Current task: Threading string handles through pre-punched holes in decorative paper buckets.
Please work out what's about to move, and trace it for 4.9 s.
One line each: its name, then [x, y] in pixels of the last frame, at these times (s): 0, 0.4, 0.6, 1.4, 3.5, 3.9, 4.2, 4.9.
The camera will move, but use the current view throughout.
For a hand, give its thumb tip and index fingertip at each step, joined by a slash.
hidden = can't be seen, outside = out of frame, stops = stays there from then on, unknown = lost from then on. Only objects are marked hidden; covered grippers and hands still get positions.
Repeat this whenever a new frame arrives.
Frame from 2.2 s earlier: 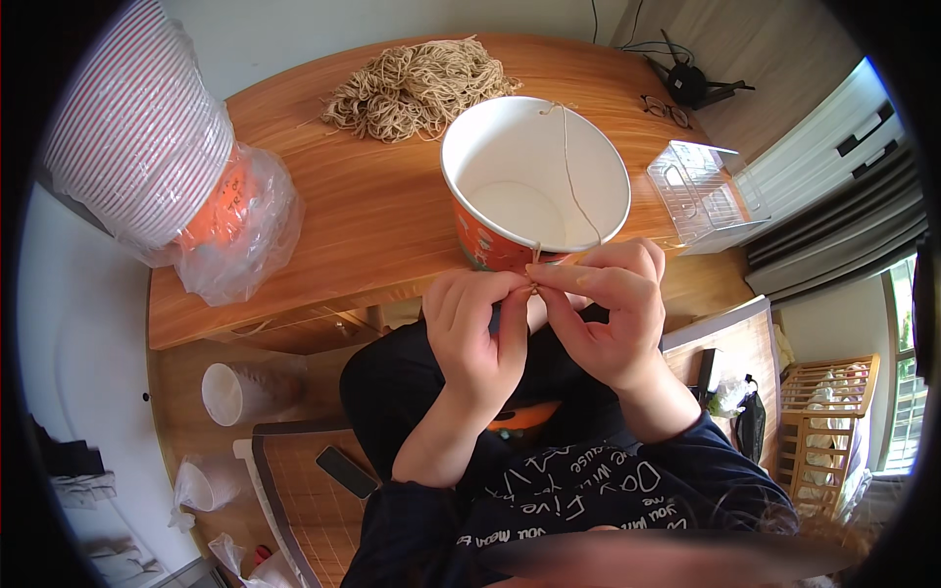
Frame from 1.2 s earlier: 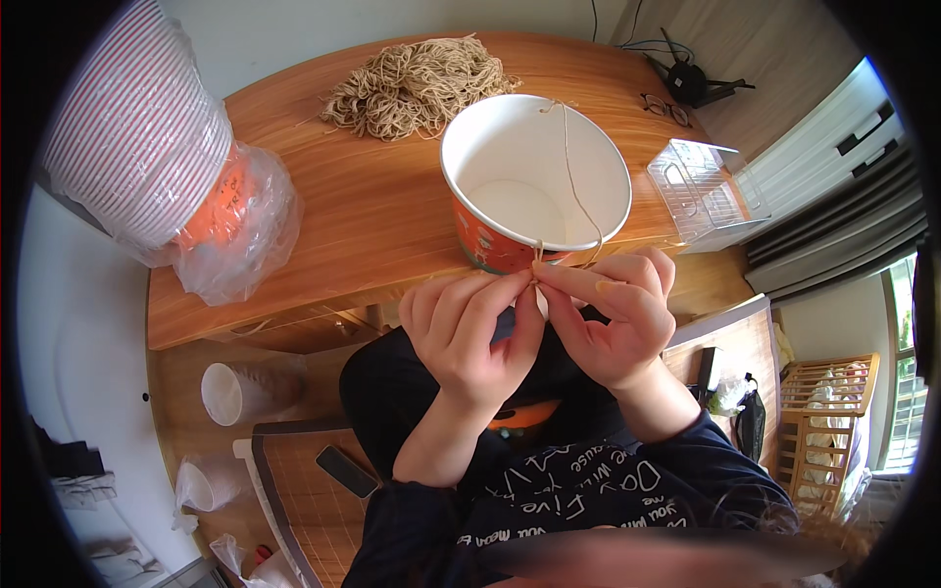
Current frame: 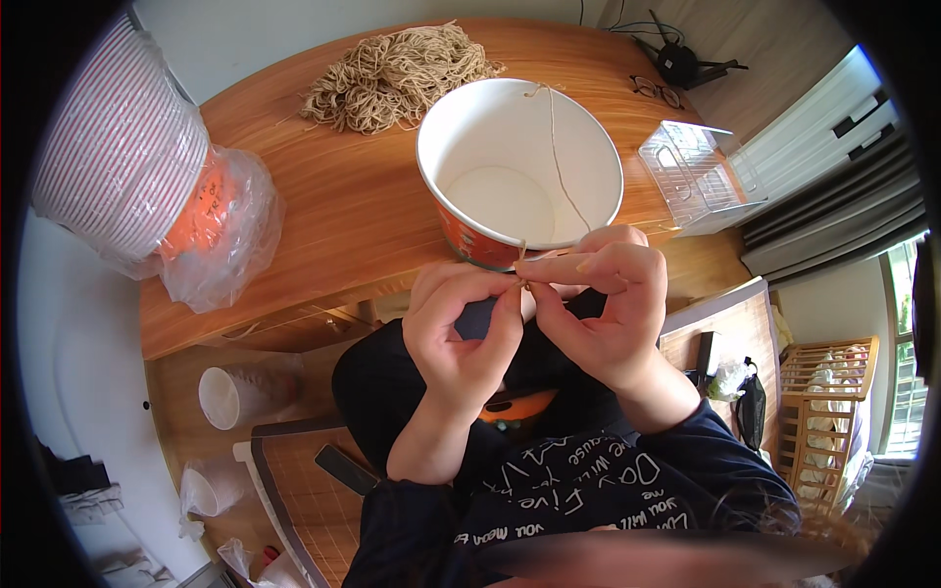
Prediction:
right hand: [534, 288]/[572, 255] [535, 287]/[548, 264] [536, 283]/[548, 263] [540, 281]/[565, 268] [552, 282]/[601, 262] [550, 285]/[596, 264] [555, 277]/[607, 260] [554, 287]/[601, 269]

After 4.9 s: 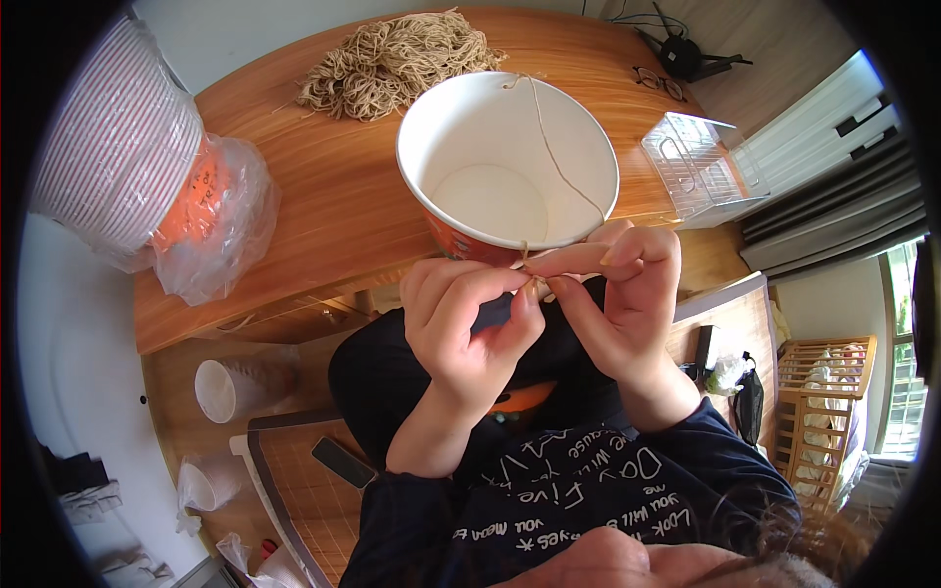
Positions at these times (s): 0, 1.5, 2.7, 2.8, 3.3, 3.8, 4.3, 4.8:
right hand: [557, 278]/[607, 260] [561, 272]/[614, 259] [561, 278]/[562, 262] [561, 277]/[561, 262] [561, 278]/[563, 264] [558, 281]/[560, 267] [557, 286]/[555, 270] [552, 287]/[551, 272]

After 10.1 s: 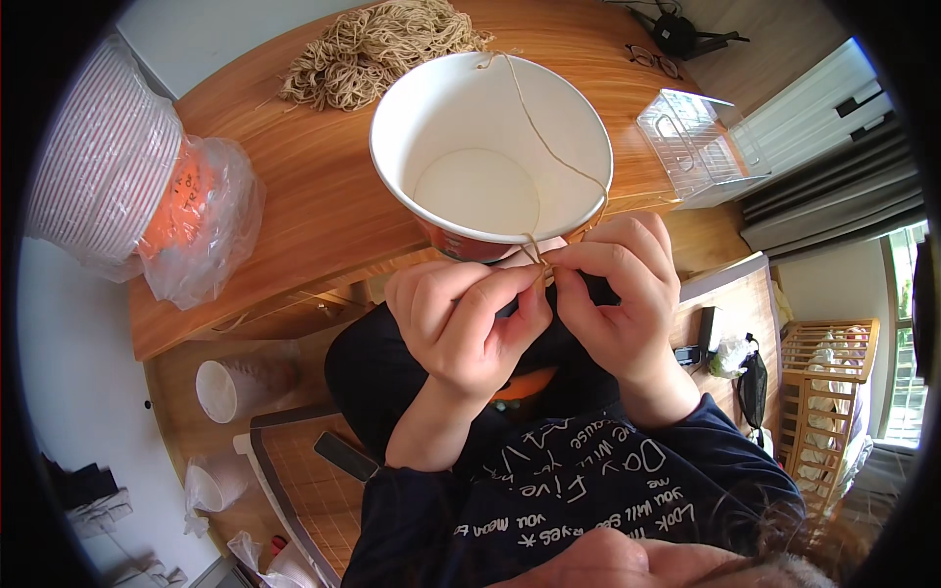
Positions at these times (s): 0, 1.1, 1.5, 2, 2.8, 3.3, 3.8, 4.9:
piece of twine: [588, 176] [589, 174] [591, 173] [595, 177] [584, 190] [570, 217] [580, 222] [548, 66]
left hand: [533, 275]/[526, 272] [556, 262]/[548, 249] [553, 257]/[541, 251] [537, 266]/[537, 264] [523, 278]/[540, 284] [545, 286]/[553, 274] [523, 252]/[528, 250] [534, 250]/[543, 259]
right hand: [561, 273]/[558, 257] [580, 287]/[580, 275] [581, 285]/[581, 275] [578, 287]/[580, 277] [557, 292]/[559, 275] [561, 317]/[575, 303] [582, 325]/[603, 312] [600, 63]/[531, 62]

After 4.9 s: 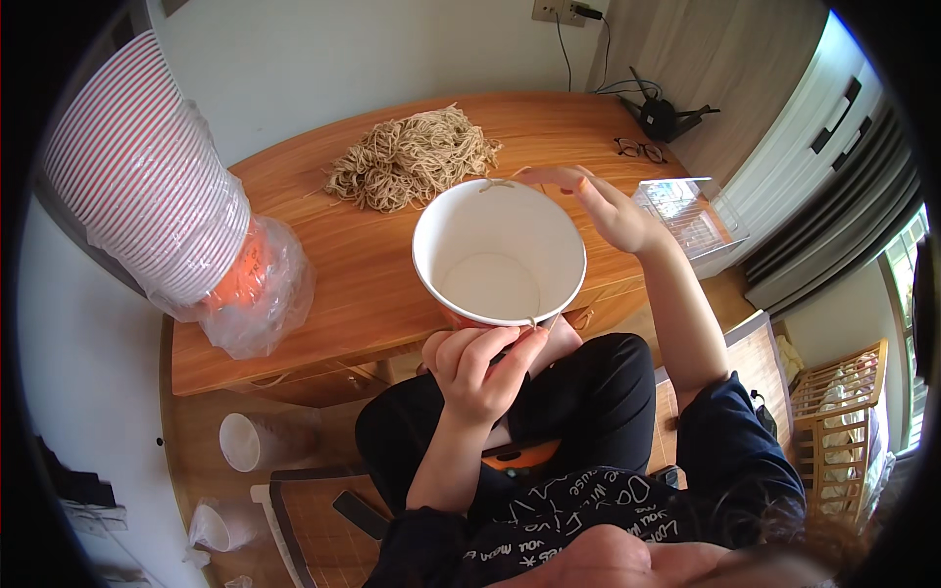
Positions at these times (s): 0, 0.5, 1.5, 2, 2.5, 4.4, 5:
orange paper bucket: [498, 256] [493, 254] [503, 251] [605, 106] [588, 117] stops
piece of twine: [538, 182] [482, 179] [549, 301] hidden hidden hidden hidden
left hand: [531, 331]/[537, 337] [525, 336]/[535, 336] [367, 323]/[367, 317] [326, 317]/[326, 311] [317, 316]/[315, 309] [368, 308]/[365, 302] [519, 356]/[401, 276]
right hand: [574, 179]/[527, 176] [545, 145]/[489, 171] [548, 192]/[525, 206] [642, 93]/[630, 100] [626, 113]/[615, 115] unknown

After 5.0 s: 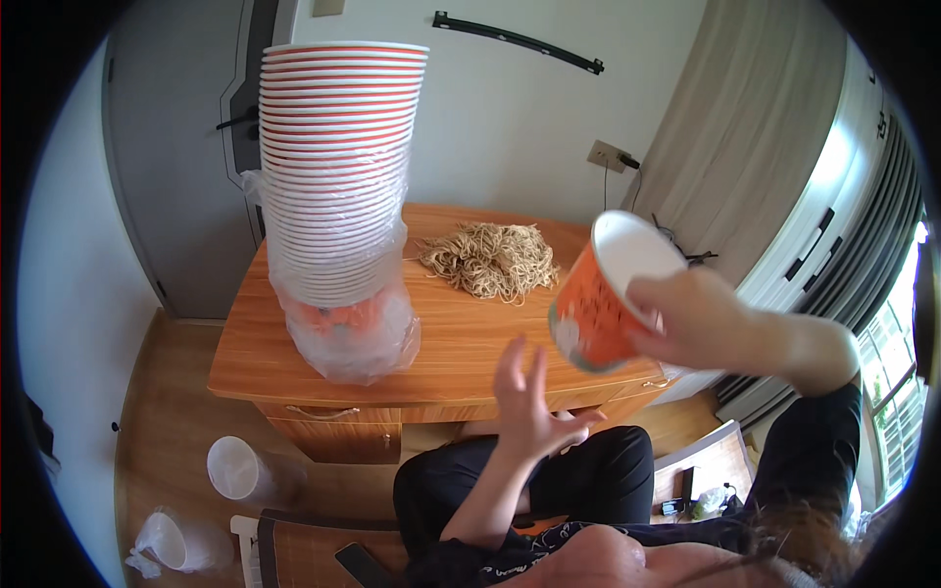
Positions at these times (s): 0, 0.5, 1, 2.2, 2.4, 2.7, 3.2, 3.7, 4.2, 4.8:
orange paper bucket: [613, 293] [602, 343] [582, 345] [573, 348] [575, 347] stops
piece of twine: hidden hidden hidden hidden hidden hidden [606, 280] [656, 453] [638, 460] [633, 447]
left hand: [599, 410]/[539, 342] [599, 405]/[551, 334] [574, 413]/[522, 337] [568, 411]/[517, 333] [574, 408]/[524, 334] [577, 399]/[530, 328] [568, 405]/[515, 329] [656, 474]/[663, 387] [644, 483]/[636, 470] [610, 448]/[600, 457]
right hand: [635, 333]/[650, 306] [603, 238]/[615, 233] [531, 257]/[535, 250] [514, 258]/[513, 255] [512, 261]/[512, 258] [520, 252]/[516, 253] [626, 290]/[623, 291] [661, 437]/[661, 429] [646, 470]/[647, 449] [658, 451]/[653, 440]

